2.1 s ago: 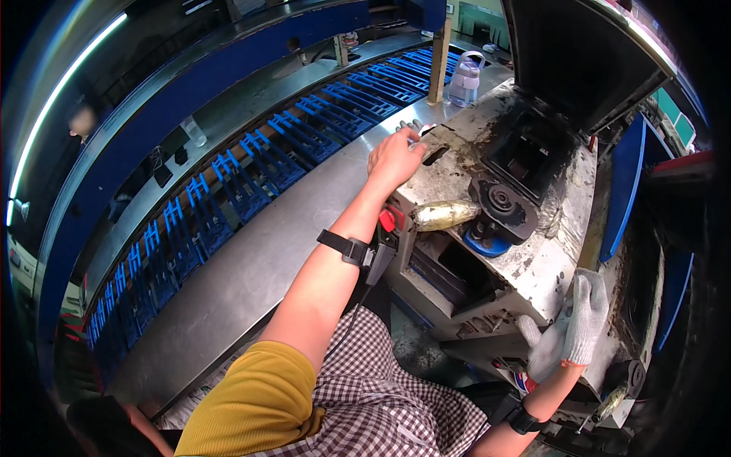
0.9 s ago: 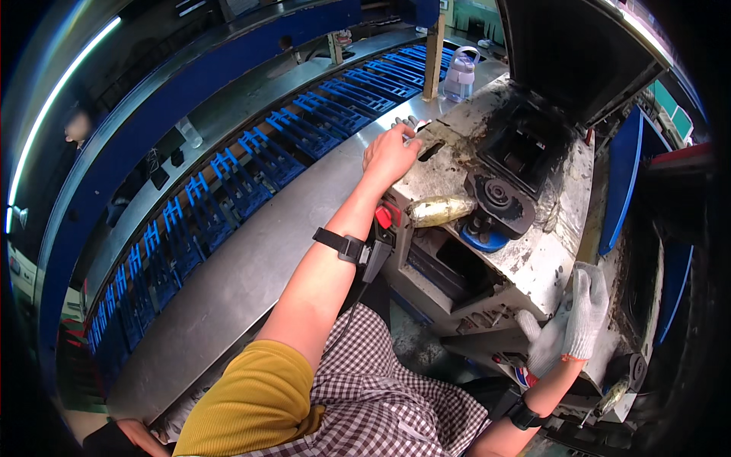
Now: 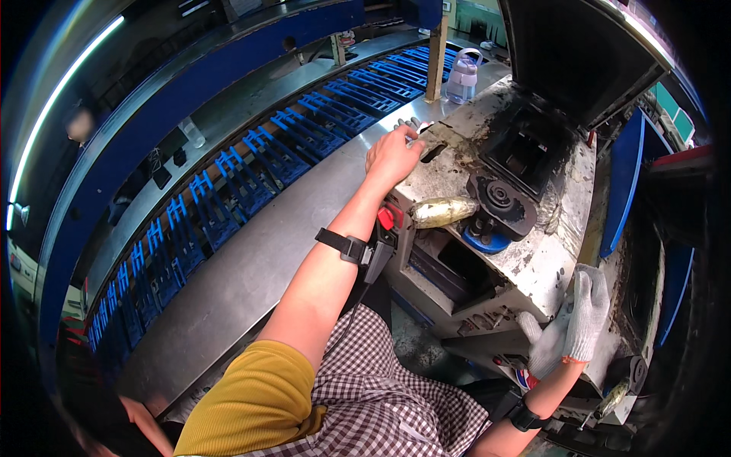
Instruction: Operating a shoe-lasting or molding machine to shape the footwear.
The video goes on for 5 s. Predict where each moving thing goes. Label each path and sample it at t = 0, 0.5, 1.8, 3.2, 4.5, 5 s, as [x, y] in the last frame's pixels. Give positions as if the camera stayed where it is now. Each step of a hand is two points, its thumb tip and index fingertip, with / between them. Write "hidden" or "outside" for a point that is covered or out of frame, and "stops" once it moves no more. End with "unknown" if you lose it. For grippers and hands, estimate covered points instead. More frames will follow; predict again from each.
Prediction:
left hand: [422, 145]/[412, 138] [422, 145]/[412, 138] [414, 144]/[404, 138] [420, 145]/[411, 139] [417, 142]/[409, 138] [529, 425]/[544, 421]

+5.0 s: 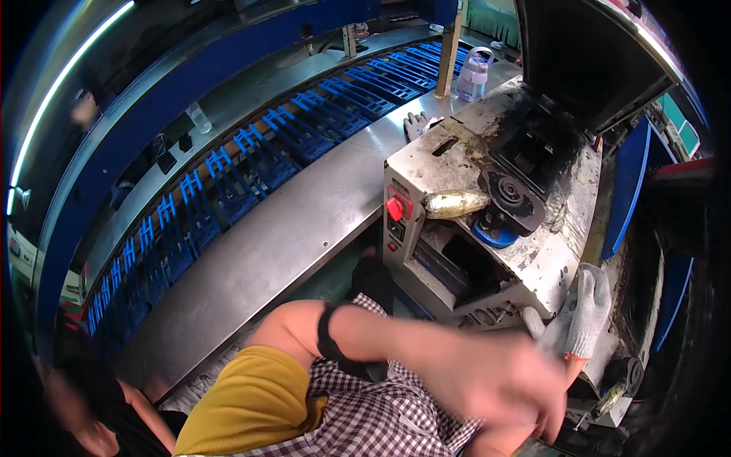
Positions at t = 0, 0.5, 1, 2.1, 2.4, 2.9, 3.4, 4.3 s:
left hand: [527, 415]/[541, 412] outside outside outside outside [475, 132]/[475, 105] [445, 135]/[428, 122] [415, 118]/[418, 116]

